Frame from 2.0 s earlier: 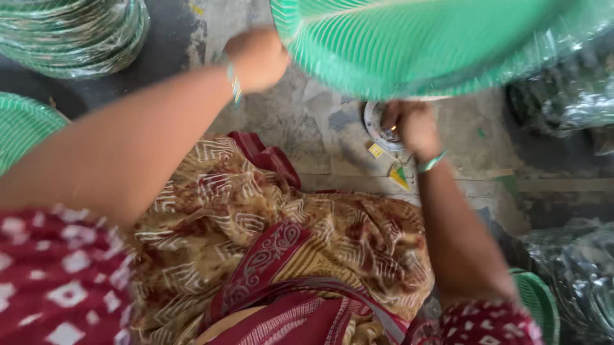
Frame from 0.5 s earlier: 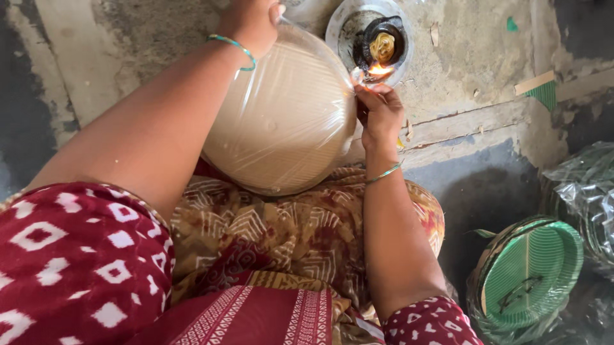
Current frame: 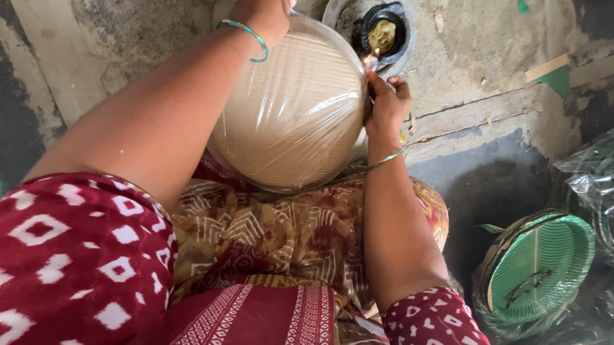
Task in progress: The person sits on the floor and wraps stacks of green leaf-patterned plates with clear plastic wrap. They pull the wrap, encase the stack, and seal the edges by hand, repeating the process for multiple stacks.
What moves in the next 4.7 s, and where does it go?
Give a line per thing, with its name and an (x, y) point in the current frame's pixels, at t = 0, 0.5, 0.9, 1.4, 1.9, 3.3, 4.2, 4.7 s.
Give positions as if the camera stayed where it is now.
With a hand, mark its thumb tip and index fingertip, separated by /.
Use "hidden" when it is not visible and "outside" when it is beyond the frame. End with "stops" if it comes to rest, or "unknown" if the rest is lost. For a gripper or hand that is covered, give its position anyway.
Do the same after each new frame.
plastic-wrapped stack of green leaf-patterned plates: (288, 103) (260, 100) (230, 121) (242, 132) (274, 129) (253, 79) (246, 73) (250, 73)
right hand: (372, 74)/(390, 79) (341, 113)/(354, 79) (326, 115)/(327, 102) (320, 101)/(316, 91) (366, 102)/(362, 99) (355, 82)/(339, 69) (308, 148)/(313, 150) (310, 148)/(314, 149)

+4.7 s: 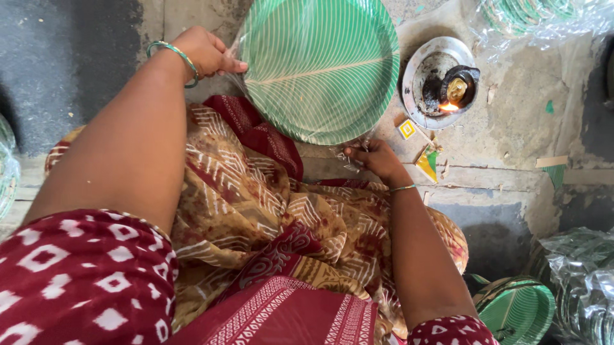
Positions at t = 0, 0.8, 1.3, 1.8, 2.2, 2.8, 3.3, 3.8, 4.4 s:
plastic-wrapped stack of green leaf-patterned plates: (319, 67) (319, 66) (323, 62) (334, 63) (364, 111) (338, 142) (324, 152) (322, 155) (319, 155)
left hand: (244, 71)/(226, 67) (236, 70)/(229, 71) (241, 52)/(239, 60) (276, 36)/(256, 42) (367, 152)/(345, 143) (311, 179)/(312, 171) (324, 167)/(309, 162) (332, 184)/(320, 166) (337, 180)/(324, 172)
right hand: (347, 152)/(349, 154) (349, 151)/(353, 157) (354, 143)/(358, 137) (356, 125)/(363, 119) (315, 176)/(311, 164) (381, 163)/(386, 153) (365, 165)/(367, 157) (367, 166)/(369, 162) (364, 167)/(368, 167)

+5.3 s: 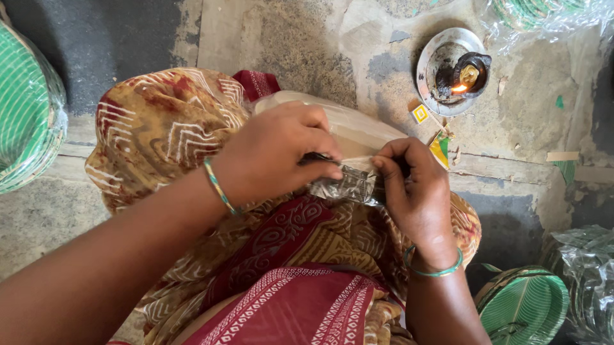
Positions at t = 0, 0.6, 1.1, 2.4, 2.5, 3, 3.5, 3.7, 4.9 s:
plastic-wrapped stack of green leaf-patterned plates: (336, 146) (349, 144) (336, 146) (327, 152) (330, 154) (328, 151) (336, 148) (335, 145) (335, 157)
left hand: (337, 179)/(330, 162) (327, 129)/(318, 125) (318, 127)/(312, 121) (324, 163)/(335, 99) (292, 201)/(328, 100) (319, 173)/(319, 158) (340, 136)/(333, 129) (352, 138)/(342, 132) (364, 194)/(353, 138)
right hand: (382, 160)/(386, 159) (406, 176)/(422, 153) (397, 166)/(406, 168) (390, 184)/(397, 182) (392, 187)/(398, 185) (401, 191)/(408, 190) (377, 194)/(400, 159) (343, 164)/(359, 151) (380, 174)/(385, 176)

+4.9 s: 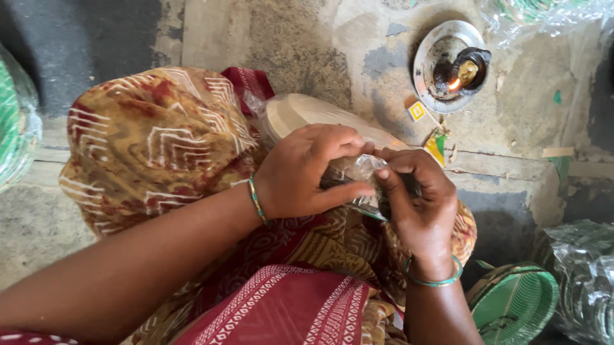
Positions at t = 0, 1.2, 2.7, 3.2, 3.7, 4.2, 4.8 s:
plastic-wrapped stack of green leaf-patterned plates: (336, 153) (344, 159) (367, 142) (423, 147) (376, 99) (375, 100) (348, 137)
left hand: (366, 193)/(355, 134) (389, 206)/(384, 156) (307, 165)/(331, 76) (412, 147)/(457, 119) (446, 89)/(471, 81) (450, 74)/(464, 62) (343, 169)/(371, 174)
right hand: (382, 171)/(387, 173) (416, 149)/(404, 149) (436, 141)/(438, 135) (487, 117)/(483, 120) (463, 96)/(448, 90) (458, 83)/(442, 75) (375, 139)/(383, 132)

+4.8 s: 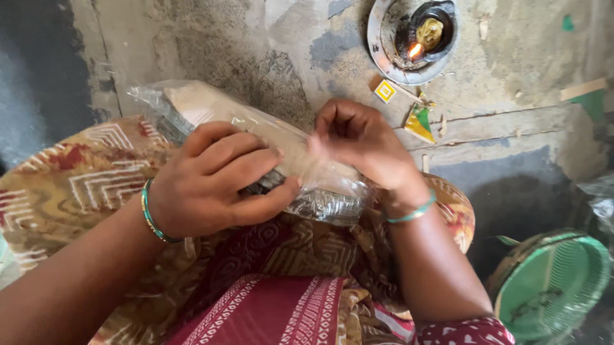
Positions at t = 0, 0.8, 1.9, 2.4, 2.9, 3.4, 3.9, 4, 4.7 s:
plastic-wrapped stack of green leaf-patterned plates: (264, 153) (218, 72) (258, 14) (270, 277) (325, 285) (279, 285) (298, 158) (300, 147) (338, 52)
left hand: (272, 186)/(295, 186) (133, 33)/(123, 18) (231, 36)/(184, 27) (395, 219)/(335, 25) (405, 227)/(402, 151) (405, 157)/(391, 137) outside/(349, 14) outside (284, 59)/(263, 25)
right hand: (309, 143)/(319, 132) (431, 81)/(415, 81) (320, 93)/(324, 86) (434, 96)/(454, 97) (481, 139)/(524, 136) (425, 129)/(454, 100) (374, 35)/(373, 31) (376, 24)/(373, 25) (427, 42)/(414, 42)

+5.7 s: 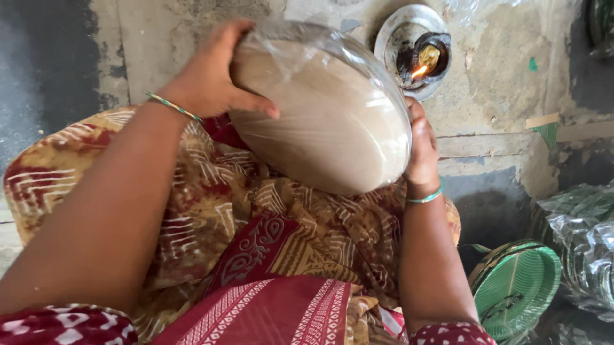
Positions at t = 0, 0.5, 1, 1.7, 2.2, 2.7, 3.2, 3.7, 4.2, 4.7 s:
plastic-wrapped stack of green leaf-patterned plates: (321, 107) (271, 118) outside outside outside (5, 84) stops
large plastic-covered bundle of green plates: (562, 44) (562, 44) (562, 44) (562, 44) (562, 44) (562, 44) (562, 44) outside outside outside
left hand: (269, 118)/(250, 22) (257, 112)/(251, 73) outside outside outside (194, 31)/(184, 17) (304, 40)/(299, 30) (318, 53)/(317, 41) (330, 41)/(331, 20) (317, 63)/(322, 47)
right hand: (422, 120)/(389, 101) (454, 107)/(405, 98) (328, 109)/(325, 105) (288, 149)/(285, 142) (266, 218)/(255, 207) (330, 205)/(324, 186) (484, 18)/outside outside outside outside

